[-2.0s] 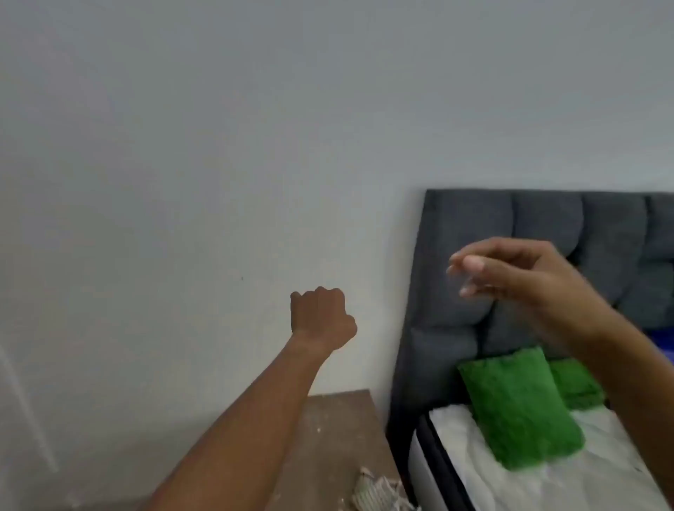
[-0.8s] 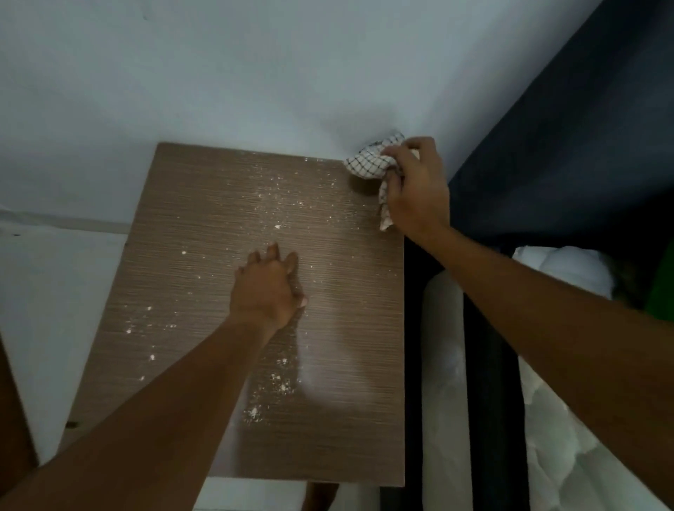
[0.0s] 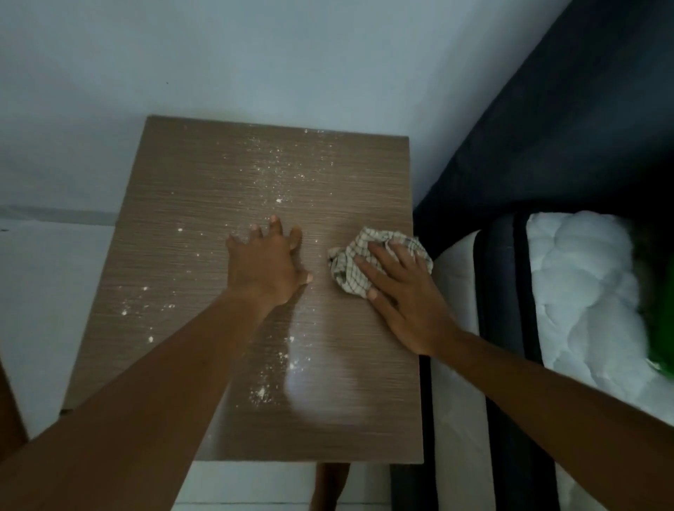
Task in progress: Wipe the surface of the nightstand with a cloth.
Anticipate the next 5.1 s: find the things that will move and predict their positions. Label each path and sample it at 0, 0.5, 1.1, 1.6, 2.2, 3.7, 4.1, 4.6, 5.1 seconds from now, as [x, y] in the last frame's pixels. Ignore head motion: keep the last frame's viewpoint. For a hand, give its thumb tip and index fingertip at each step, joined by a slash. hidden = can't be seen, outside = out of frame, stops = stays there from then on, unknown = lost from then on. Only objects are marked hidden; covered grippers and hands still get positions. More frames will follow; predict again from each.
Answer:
checkered cloth: [374, 258] [371, 397] [388, 175] [345, 137] [287, 271] [250, 128] [207, 194] [196, 384] [167, 312]
left hand: [314, 271]/[298, 223] [288, 358]/[283, 323] [273, 278]/[263, 263] [256, 264]/[252, 257] [211, 346]/[200, 312] [136, 280]/[83, 290] [122, 280]/[79, 285] [40, 433]/[70, 422] [32, 445]/[57, 429]
right hand: [372, 287]/[360, 255] [362, 451]/[347, 424] [408, 180]/[402, 162] [327, 149]/[330, 130] [267, 325]/[253, 294] [237, 149]/[238, 123] [183, 225]/[175, 200] [162, 459]/[132, 439] [145, 362]/[125, 341]

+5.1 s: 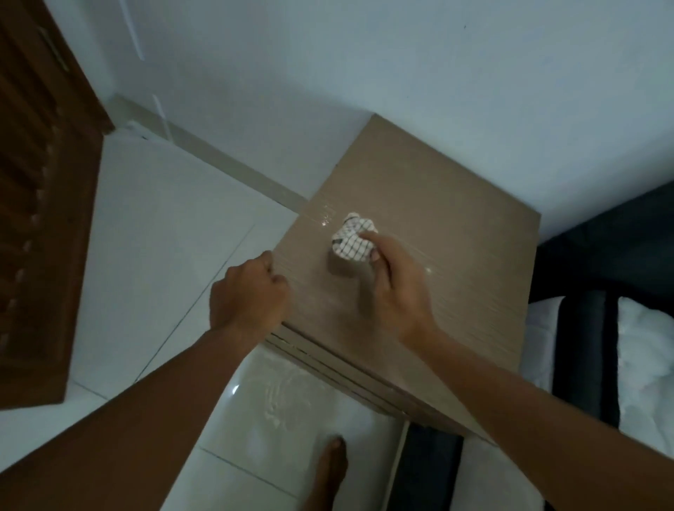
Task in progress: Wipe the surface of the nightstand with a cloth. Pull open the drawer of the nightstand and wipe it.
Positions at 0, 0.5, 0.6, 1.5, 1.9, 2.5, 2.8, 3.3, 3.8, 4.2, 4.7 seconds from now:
checkered cloth: [356, 239] [401, 134] [384, 126] [268, 291] [373, 365] [461, 406] [502, 436] [457, 412] [291, 324] [254, 333] [373, 415]
tall wooden drawer: [342, 369] [342, 369] [342, 369] [342, 369] [342, 369] [342, 369] [342, 369] [342, 369] [342, 369] [342, 369] [365, 393]
left hand: [272, 274]/[277, 275] [302, 205]/[303, 205] [301, 209]/[303, 207] [194, 277]/[228, 285] [320, 361]/[323, 318] [438, 460]/[435, 403] [431, 462]/[438, 411] [326, 378]/[323, 338] [266, 364]/[267, 318] [218, 334]/[228, 304] [264, 341]/[271, 318]
right hand: [378, 254]/[364, 236] [407, 137]/[401, 128] [385, 134]/[381, 121] [241, 326]/[220, 311] [383, 393]/[350, 354] [468, 421]/[487, 407] [496, 449]/[494, 442] [432, 406]/[443, 409] [286, 340]/[291, 330] [266, 349]/[264, 331] [377, 413]/[395, 417]

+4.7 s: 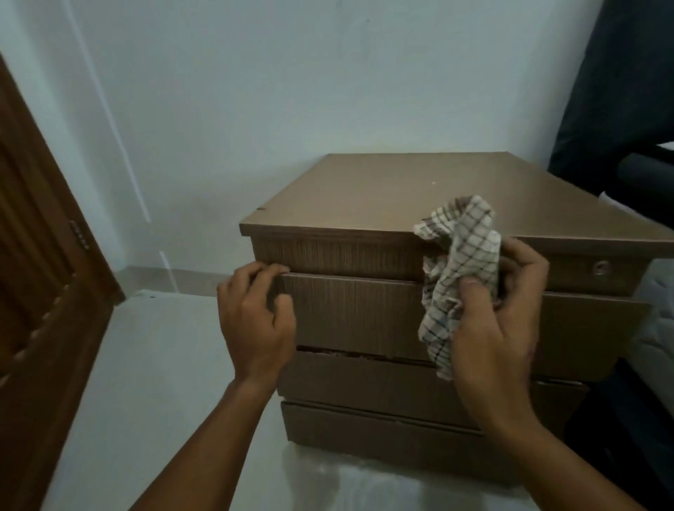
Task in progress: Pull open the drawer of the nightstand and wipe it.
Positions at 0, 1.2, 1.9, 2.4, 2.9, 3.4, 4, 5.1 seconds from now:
checkered cloth: [459, 274] [615, 472] [461, 341] [665, 397] [512, 352] [371, 310] [283, 351] [357, 383]
tall wooden drawer: [448, 321] [407, 366] [390, 368] [414, 375] [408, 373] [436, 379] [418, 368] [411, 337]
left hand: [280, 295]/[283, 270] [431, 327]/[423, 318] [421, 305]/[429, 348] [438, 310]/[422, 345] [440, 329]/[436, 347] [171, 296]/[236, 302] [188, 296]/[247, 310] [283, 340]/[277, 357]
right hand: [464, 273]/[483, 235] outside/[618, 444] [393, 373]/[431, 332] [666, 413]/outside unknown

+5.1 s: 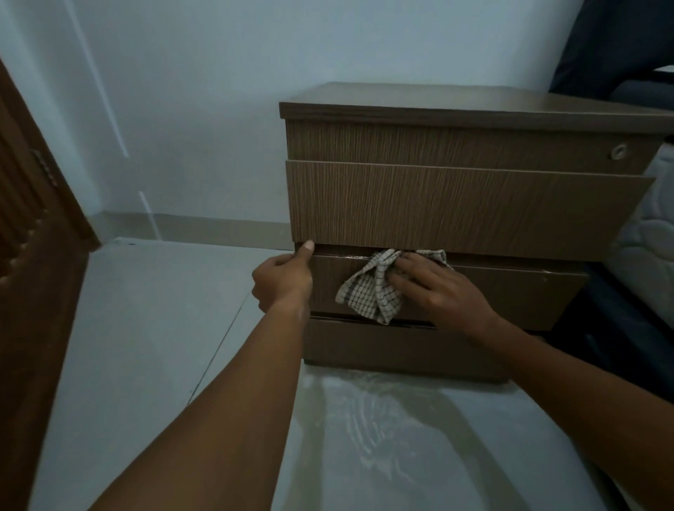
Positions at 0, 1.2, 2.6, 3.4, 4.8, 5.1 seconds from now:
checkered cloth: [381, 282] [456, 279] [531, 312] [309, 304] [529, 360] [460, 349]
wooden drawer with chipped edge: [437, 290] [434, 314] [428, 317] [430, 317] [441, 310] [434, 293]
left hand: [312, 240]/[304, 259] [382, 292]/[375, 266] [410, 271]/[402, 276] [265, 242]/[299, 274] [452, 284]/[435, 282] [431, 281]/[425, 258]
right hand: [413, 286]/[394, 271] [482, 286]/[487, 286] [471, 310]/[511, 295] [309, 346]/[285, 314] [501, 337]/[500, 340] [474, 345]/[467, 337]

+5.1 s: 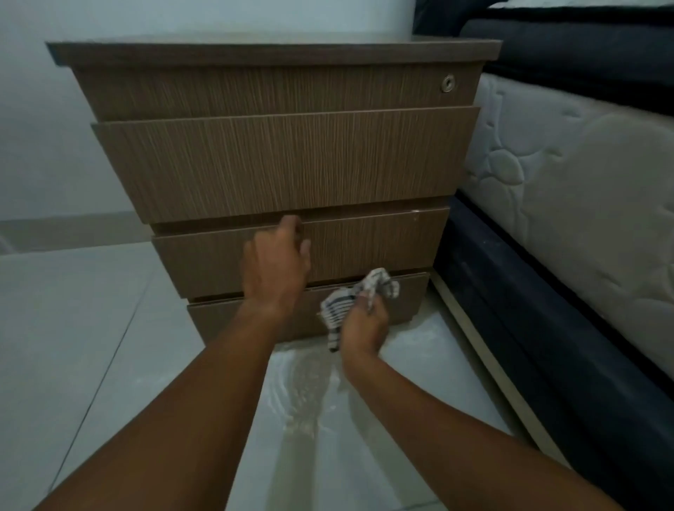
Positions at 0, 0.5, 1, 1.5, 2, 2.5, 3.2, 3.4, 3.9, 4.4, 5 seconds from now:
checkered cloth: [356, 300] [420, 263] [310, 330] [257, 341] [450, 349] [363, 355] [446, 307] [428, 322] [233, 322] [221, 345] [294, 315]
wooden drawer with white contents: [311, 313] [310, 312] [323, 359] [319, 364] [319, 363] [310, 340] [307, 340] [299, 341] [306, 342] [306, 346] [305, 327]
left hand: [308, 239]/[299, 217] [274, 331]/[273, 303] [237, 353]/[244, 342] [222, 364]/[216, 355] [326, 338]/[333, 332] [310, 318]/[324, 314] [238, 333]/[243, 331] [201, 344]/[217, 333] [161, 343]/[179, 329] [179, 341]/[202, 340] [213, 335]/[217, 324]
right hand: [367, 293]/[362, 287] [404, 285]/[412, 266] [303, 356]/[302, 328] [278, 360]/[260, 340] [469, 330]/[457, 330] [345, 351]/[365, 351] [430, 318]/[448, 306] [396, 324]/[419, 326] [217, 353]/[202, 325] [230, 382]/[208, 369] [344, 337]/[308, 334]

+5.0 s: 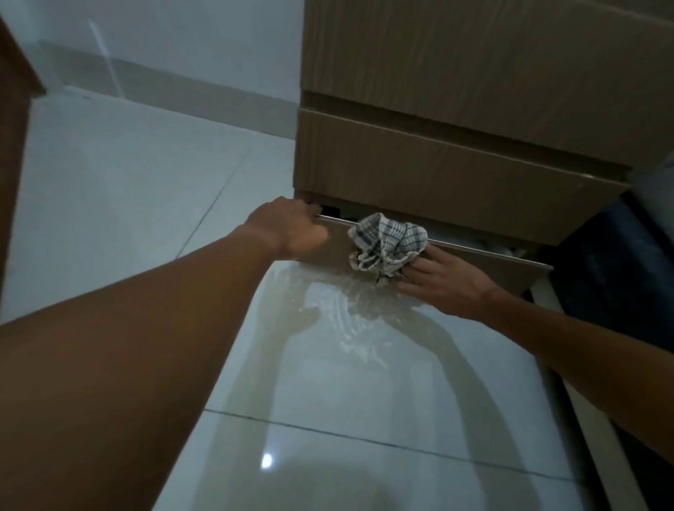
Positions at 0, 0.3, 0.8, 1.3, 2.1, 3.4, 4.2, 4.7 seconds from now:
checkered cloth: [386, 245] [395, 237] [379, 274] [391, 259] [499, 270] [586, 176] outside outside
wooden drawer with white contents: [416, 258] [416, 259] [419, 263] [414, 260] [407, 259] [421, 246] [454, 184] [454, 184]
left hand: [325, 233]/[323, 225] [323, 239]/[317, 238] [319, 244]/[318, 241] [321, 240]/[320, 236] [422, 270]/[414, 248] [421, 240]/[410, 228] outside outside
right hand: [431, 285]/[394, 269] [416, 271]/[382, 244] [419, 293]/[383, 283] [413, 272]/[378, 258] [517, 295]/[520, 247] [581, 187]/[586, 174] outside outside

